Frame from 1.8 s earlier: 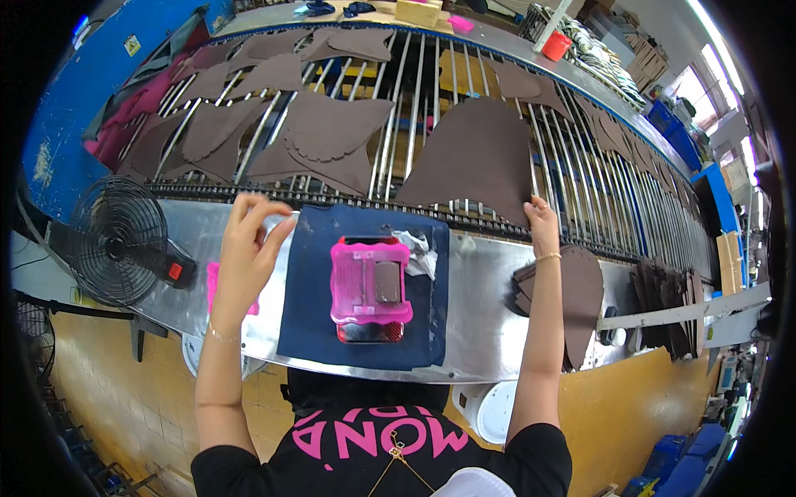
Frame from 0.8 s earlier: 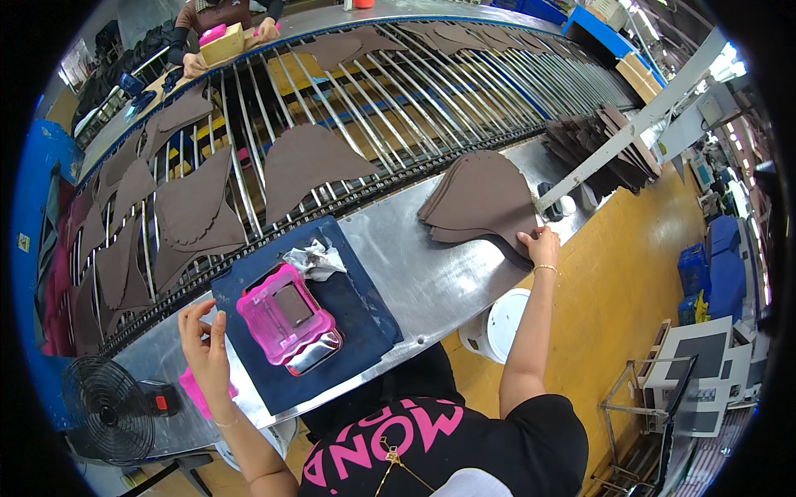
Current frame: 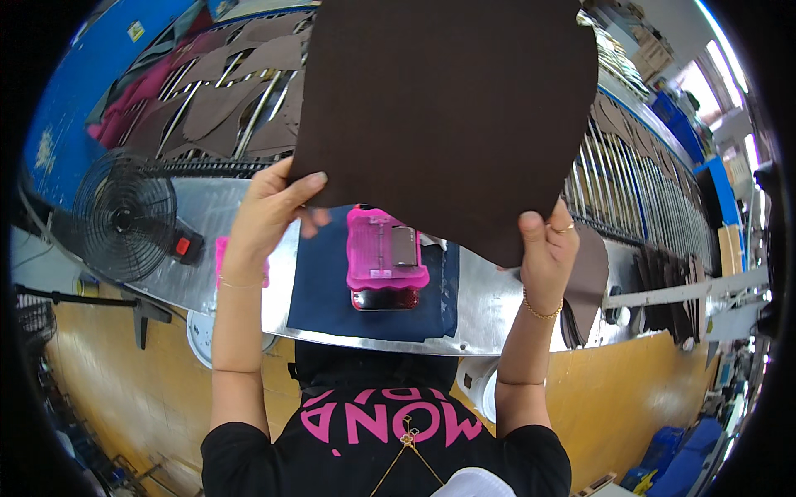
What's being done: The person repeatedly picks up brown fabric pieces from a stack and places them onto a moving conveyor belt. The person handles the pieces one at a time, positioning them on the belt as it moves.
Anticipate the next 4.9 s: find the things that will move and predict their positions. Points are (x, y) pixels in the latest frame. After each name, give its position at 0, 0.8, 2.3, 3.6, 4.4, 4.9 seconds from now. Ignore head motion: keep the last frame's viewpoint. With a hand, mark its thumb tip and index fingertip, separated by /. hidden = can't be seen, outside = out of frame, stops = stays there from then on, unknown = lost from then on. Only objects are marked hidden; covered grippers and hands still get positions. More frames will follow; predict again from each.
brown fabric piece: (442, 118) (419, 212) (425, 124) (415, 128) stops
brown fabric piece: (585, 271) (585, 271) (585, 271) (600, 219) (368, 162) (527, 263)
left hand: (317, 174)/(321, 157) (299, 221)/(298, 216) (247, 199)/(236, 173) (335, 206)/(326, 162) (218, 210)/(219, 212) (401, 241)/(396, 233)
right hand: (513, 214)/(514, 201) (476, 257)/(477, 250) (458, 148)/(472, 150) (623, 288)/(622, 280) (422, 234)/(423, 223) (532, 294)/(536, 289)

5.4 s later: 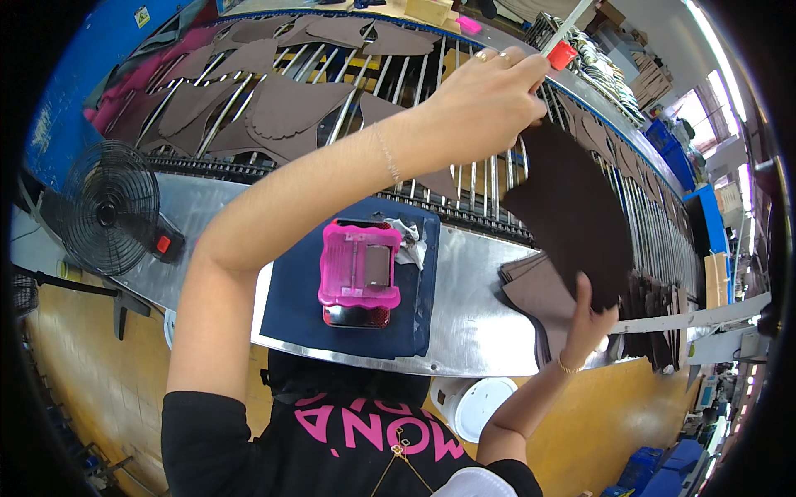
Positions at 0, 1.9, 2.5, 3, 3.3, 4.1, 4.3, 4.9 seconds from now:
brown fabric piece: (572, 211) (348, 97) stops
brown fabric piece: (541, 294) (557, 292) (591, 257) (372, 124) (337, 164) (564, 284) (562, 271) (394, 121)
left hand: (521, 118)/(516, 115) (325, 238)/(313, 190) (332, 236)/(320, 183) (231, 180)/(238, 170) (191, 196)/(193, 189) (440, 292)/(443, 269) (553, 248)/(537, 225) (354, 129)/(353, 119)
right hand: (582, 276)/(595, 270) (563, 334)/(579, 343) (605, 322)/(617, 316) (430, 247)/(446, 221) (387, 247)/(391, 234) (588, 327)/(588, 321) (617, 322)/(617, 314) (558, 336)/(572, 339)

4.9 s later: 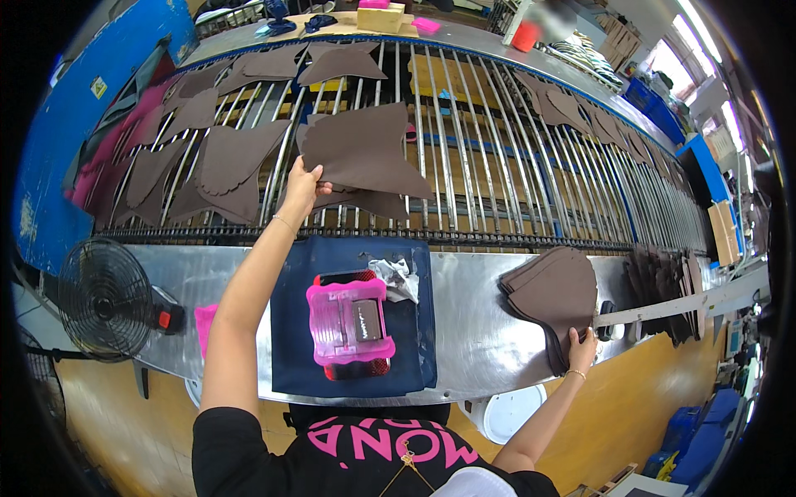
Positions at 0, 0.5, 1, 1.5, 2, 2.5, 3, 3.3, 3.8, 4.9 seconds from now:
brown fabric piece: (361, 149) (364, 165) (321, 167) stops
brown fabric piece: (557, 293) (560, 294) (562, 292) (578, 248) (299, 183) (345, 238) (527, 303) (491, 151) (280, 64) (261, 96)
left hand: (322, 166)/(319, 155) (323, 168)/(316, 158) (304, 198)/(287, 175) (320, 232)/(310, 193) (159, 275)/(166, 267) (226, 314)/(221, 315) (386, 322)/(377, 315) (314, 282)/(312, 260) (237, 266)/(236, 250) (243, 266)/(244, 257)
right hand: (572, 330)/(587, 329) (570, 332)/(586, 336) (574, 328)/(587, 336) (611, 316)/(612, 303) (384, 292)/(388, 271) (420, 299)/(421, 293) (564, 322)/(563, 323) (570, 237)/(568, 222) (338, 80)/(336, 76) (365, 107)/(361, 98)

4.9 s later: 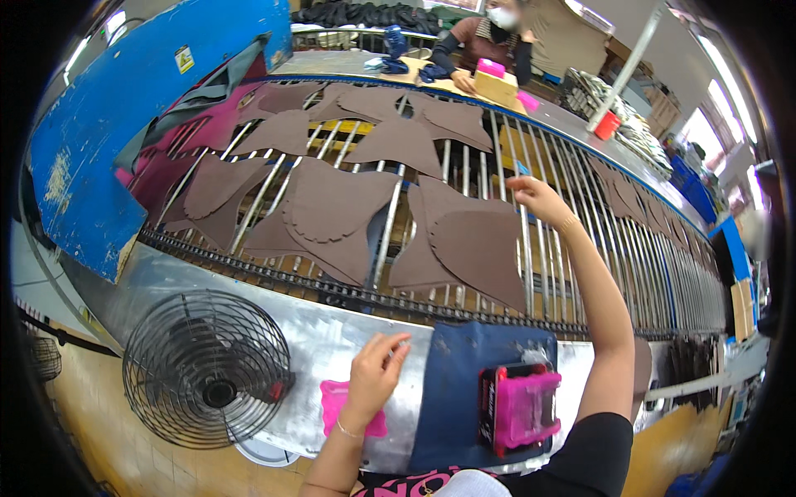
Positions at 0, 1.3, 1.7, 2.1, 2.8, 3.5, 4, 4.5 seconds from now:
brown fabric piece: (641, 367) (661, 320) (530, 281) (511, 288) (649, 364) (549, 265) (534, 261) (534, 261)
brown fabric piece: hidden (651, 396) (651, 396) (651, 396) (651, 396) (651, 396) (643, 377) (642, 382)
left hand: (408, 348)/(409, 337) (503, 376)/(500, 351) (453, 389)/(448, 375) (405, 408)/(401, 396) (573, 394)/(571, 386) (446, 397)/(443, 375) (473, 381)/(474, 359) (446, 391)/(445, 370)
right hand: (519, 197)/(512, 185) (672, 383)/(675, 372) (589, 388)/(597, 367) (547, 390)/(555, 380) (650, 388)/(651, 378) (593, 285)/(595, 279) (618, 406)/(631, 404) (618, 402)/(629, 405)

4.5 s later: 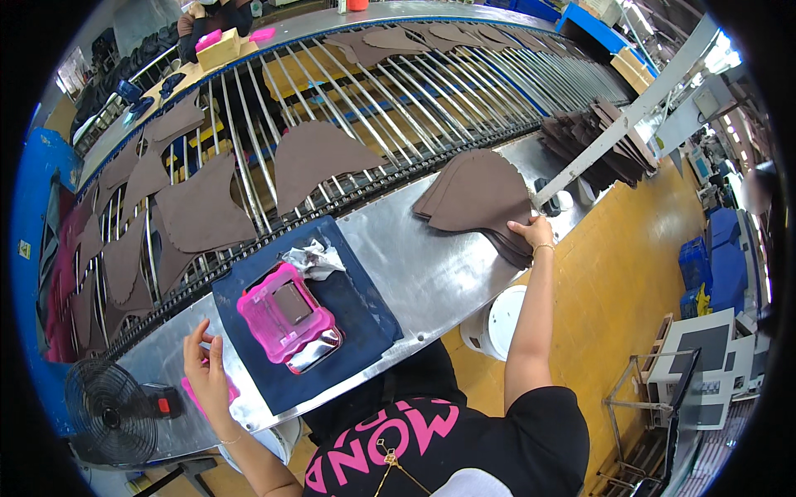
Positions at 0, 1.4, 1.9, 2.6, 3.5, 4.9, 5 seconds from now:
brown fabric piece: (484, 194) (202, 227) (357, 259) (285, 151) (215, 208) stops
brown fabric piece: hidden (427, 209) (427, 209) (427, 209) (427, 209) (155, 258) (168, 266)
left hand: (219, 338)/(209, 322) (147, 361)/(147, 359) (270, 302)/(266, 296) (192, 219)/(173, 201) (201, 321)/(182, 303) (137, 375)/(140, 370) (147, 377)/(148, 372)
right hand: (509, 226)/(531, 220) (298, 288)/(296, 276) (434, 256)/(434, 247) (396, 135)/(401, 120) (475, 175)/(480, 171) (280, 292)/(274, 271) (287, 291)/(285, 279)

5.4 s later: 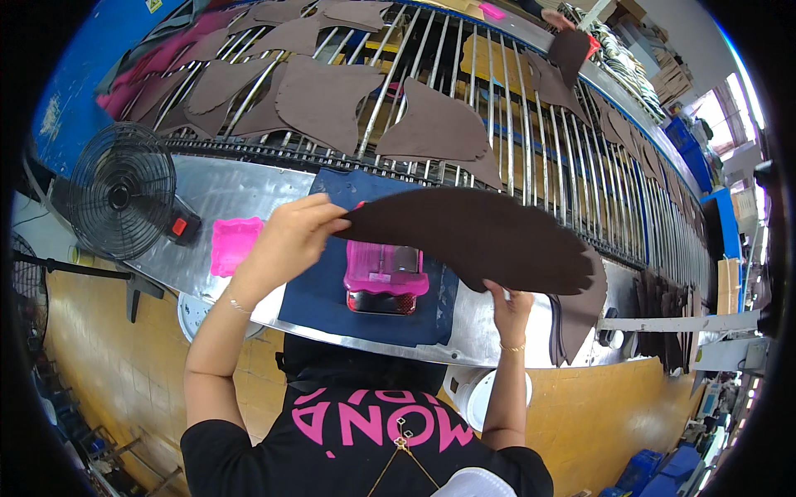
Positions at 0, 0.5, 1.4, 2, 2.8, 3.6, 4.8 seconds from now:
brown fabric piece: (479, 236) (624, 236) (453, 104) (436, 112) stops
brown fabric piece: (582, 304) (582, 304) (582, 304) (582, 304) (576, 283) (619, 195) (527, 251)
left hand: (340, 225)/(340, 218) (517, 158)/(519, 156) (286, 124)/(268, 76) (289, 181)/(272, 142) (306, 208)/(290, 165) (386, 188)/(383, 136) (379, 238)/(380, 231)
right hand: (488, 281)/(494, 273) (604, 295)/(612, 294) (477, 138)/(480, 137) (564, 243)/(571, 248) (571, 326)/(576, 332) (614, 288)/(615, 279) (522, 294)/(526, 290)

